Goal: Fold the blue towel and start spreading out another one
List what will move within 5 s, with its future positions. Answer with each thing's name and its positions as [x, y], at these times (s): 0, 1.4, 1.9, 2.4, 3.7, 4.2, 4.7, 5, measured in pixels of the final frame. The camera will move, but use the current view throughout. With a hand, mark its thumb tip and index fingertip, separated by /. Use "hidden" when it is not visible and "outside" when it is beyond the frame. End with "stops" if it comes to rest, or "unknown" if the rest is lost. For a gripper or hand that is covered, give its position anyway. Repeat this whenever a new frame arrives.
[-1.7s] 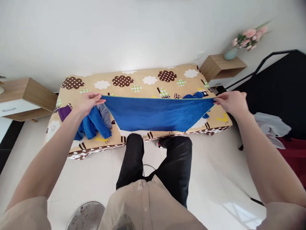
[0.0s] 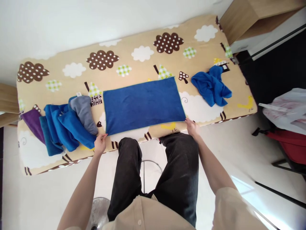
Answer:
left hand: [105, 136]/[107, 136] [120, 132]/[121, 131] [120, 132]/[121, 131] [120, 133]/[121, 132] [140, 114]/[142, 107] [114, 96]/[110, 90] [125, 126]/[125, 117] [125, 125]/[125, 116]
right hand: [188, 123]/[183, 121] [143, 119]/[141, 112] [165, 111]/[170, 103] [148, 125]/[149, 115] stops

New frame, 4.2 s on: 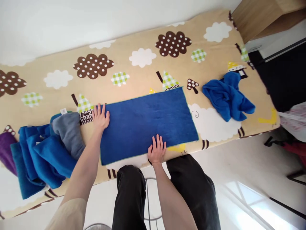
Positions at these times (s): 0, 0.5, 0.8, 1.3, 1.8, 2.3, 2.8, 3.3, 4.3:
left hand: [109, 112]/[104, 104] [124, 148]/[124, 138] [124, 147]/[123, 137] [124, 147]/[122, 136] [124, 148]/[123, 137] [124, 148]/[124, 137] [125, 147]/[124, 136] [125, 147]/[124, 136] [126, 149]/[125, 136]
right hand: [152, 146]/[153, 136] [152, 146]/[153, 136] [152, 146]/[152, 136] [147, 114]/[150, 106] [170, 92]/[175, 86] [189, 131]/[191, 121] [191, 130]/[193, 120] [191, 131]/[193, 121] [150, 154]/[148, 155]

